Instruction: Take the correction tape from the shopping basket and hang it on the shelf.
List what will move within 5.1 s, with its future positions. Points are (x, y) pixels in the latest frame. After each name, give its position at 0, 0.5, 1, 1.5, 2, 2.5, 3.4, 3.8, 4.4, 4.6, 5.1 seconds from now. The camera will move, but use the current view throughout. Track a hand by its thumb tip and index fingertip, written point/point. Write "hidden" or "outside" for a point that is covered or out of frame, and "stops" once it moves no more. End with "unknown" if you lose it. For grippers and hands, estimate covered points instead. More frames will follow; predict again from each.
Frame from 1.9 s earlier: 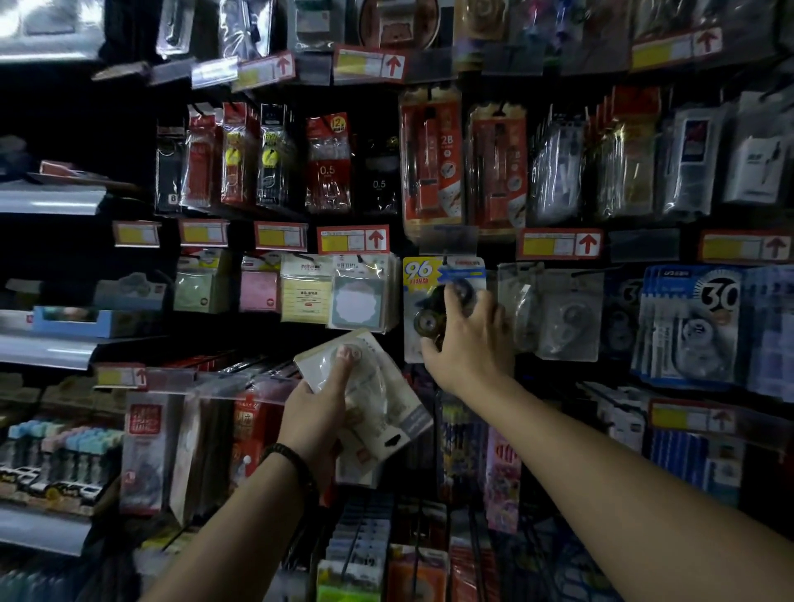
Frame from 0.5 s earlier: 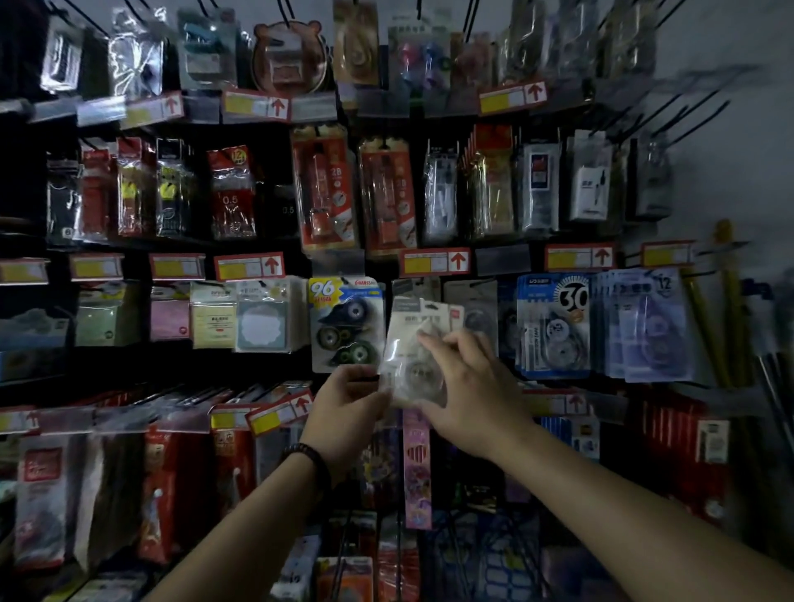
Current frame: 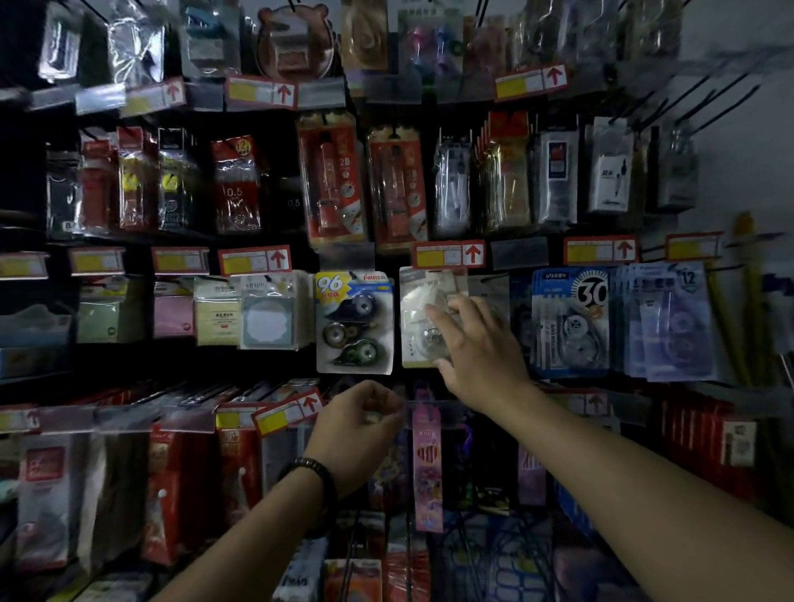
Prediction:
left hand: (396, 410)/(397, 410) (391, 459)/(391, 466) outside outside outside outside outside outside outside outside outside
right hand: (440, 367)/(434, 308) (435, 363)/(432, 310) outside outside outside outside outside outside outside outside outside

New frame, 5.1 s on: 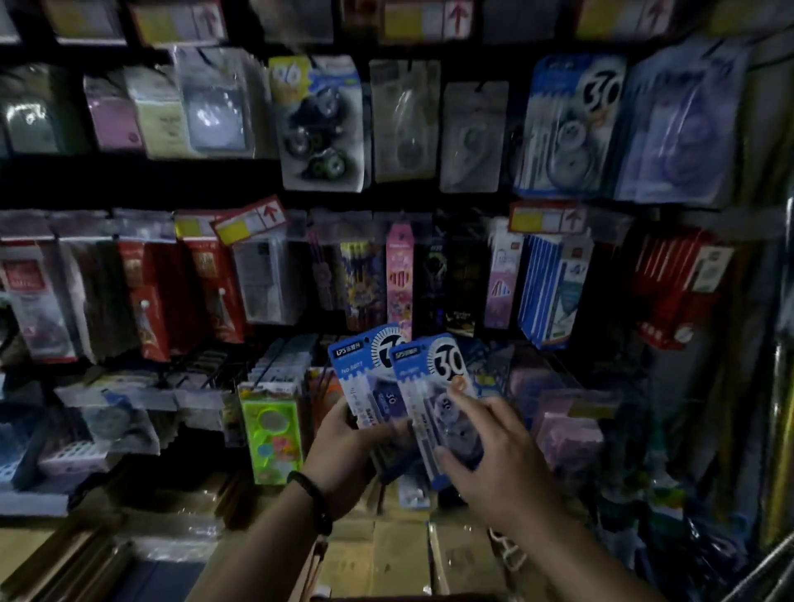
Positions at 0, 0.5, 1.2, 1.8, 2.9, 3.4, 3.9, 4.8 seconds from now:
blue 30 pack with grey correction tape: (442, 407) (558, 186) (578, 121) (600, 92) hidden hidden hidden hidden
blue 30 pack with purple correction tape: (372, 400) (448, 249) (468, 218) (530, 163) (576, 126) stops
left hand: (399, 431)/(395, 402) (452, 274)/(446, 251) (468, 230)/(468, 207) (540, 168)/(537, 163) (502, 247)/(502, 257) (402, 427)/(399, 435) outside outside
right hand: (437, 445)/(449, 384) (537, 232)/(567, 175) (556, 158)/(587, 108) (523, 206)/(558, 128) (559, 156)/(585, 117) (496, 296)/(502, 285) outside outside

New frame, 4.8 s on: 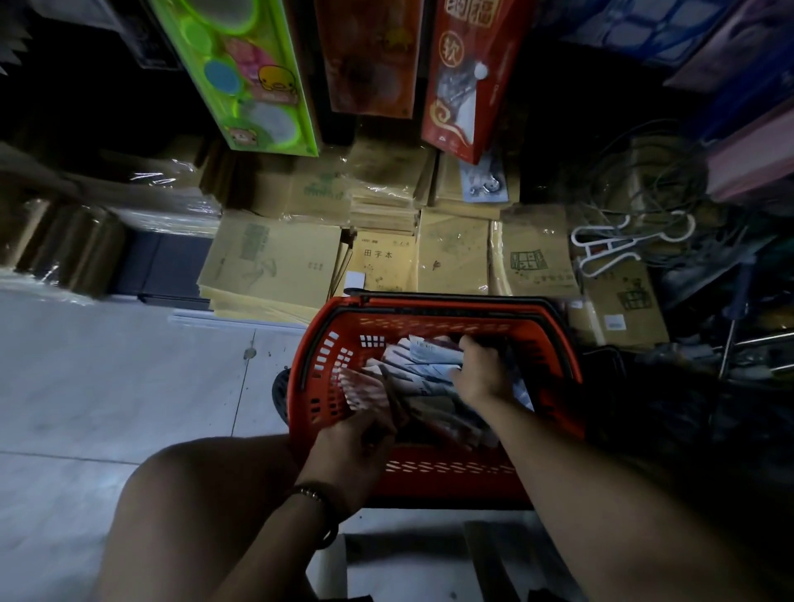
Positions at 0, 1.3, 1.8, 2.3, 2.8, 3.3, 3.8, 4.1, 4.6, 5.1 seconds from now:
blue 30 pack with grey correction tape: (437, 357) (431, 413) hidden hidden hidden hidden hidden hidden hidden hidden
left hand: (390, 436)/(398, 441) (408, 373)/(429, 347) outside/(753, 83) unknown
right hand: (452, 368)/(455, 352) (448, 489)/(467, 394) unknown

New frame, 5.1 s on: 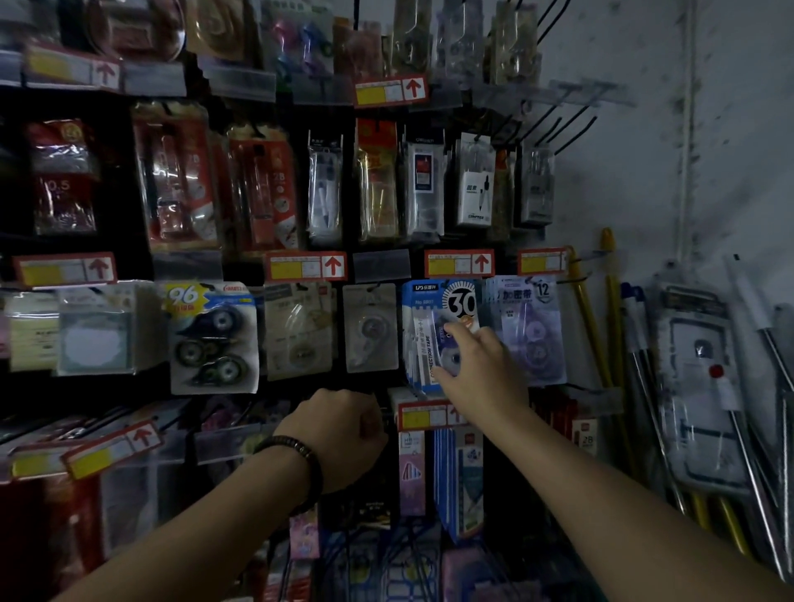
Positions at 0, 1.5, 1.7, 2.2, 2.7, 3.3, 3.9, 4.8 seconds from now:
cream-white correction tape pack: hidden hidden hidden outside outside outside outside (290, 338)
cream-white correction tape pack: hidden hidden hidden hidden hidden outside outside (175, 416)
left hand: (387, 429)/(377, 433) outside outside outside outside outside outside (188, 431)/(192, 412)
right hand: (437, 364)/(449, 321) outside outside outside outside outside outside (290, 384)/(307, 322)

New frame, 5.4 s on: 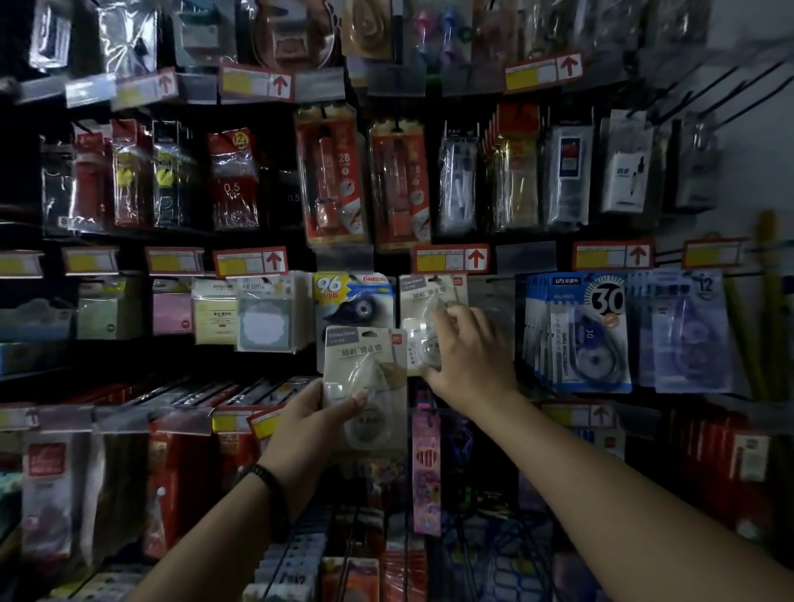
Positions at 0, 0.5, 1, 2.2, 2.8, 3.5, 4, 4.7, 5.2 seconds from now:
cream-white correction tape pack: (365, 389) (388, 372) (438, 336) (438, 324) stops
left hand: (364, 399)/(363, 384) (385, 382)/(389, 373) (406, 382)/(393, 361) outside outside outside outside outside outside
right hand: (422, 365)/(436, 307) (403, 426)/(412, 353) (434, 387)/(446, 326) (445, 550)/(455, 529) outside outside outside outside outside

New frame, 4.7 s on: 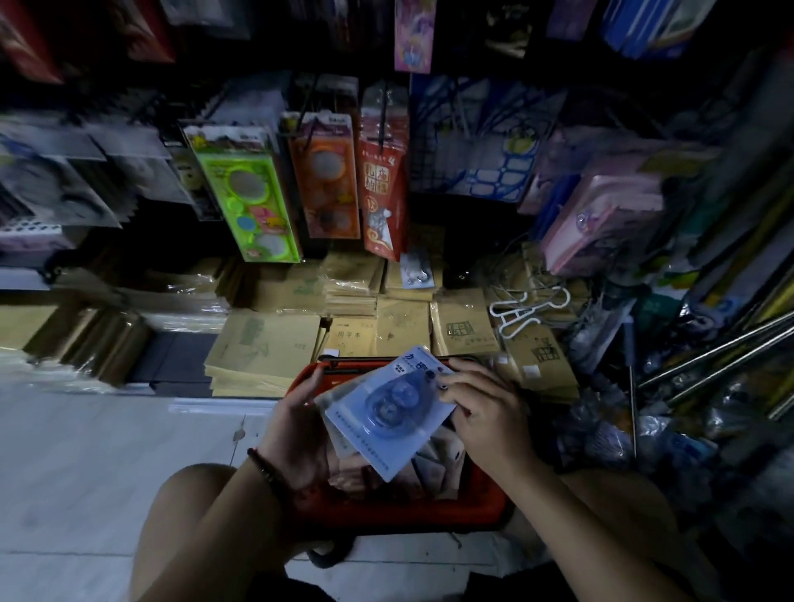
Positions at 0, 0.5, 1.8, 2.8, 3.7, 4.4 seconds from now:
light blue 12 correction tape pack: (391, 411) (429, 354) outside outside hidden hidden
grey 12 correction tape pack: (337, 416) (360, 344) outside outside hidden outside
left hand: (333, 365)/(376, 381) (398, 376)/(397, 327) outside outside outside outside
right hand: (462, 394)/(445, 396) (473, 370)/(454, 332) outside unknown

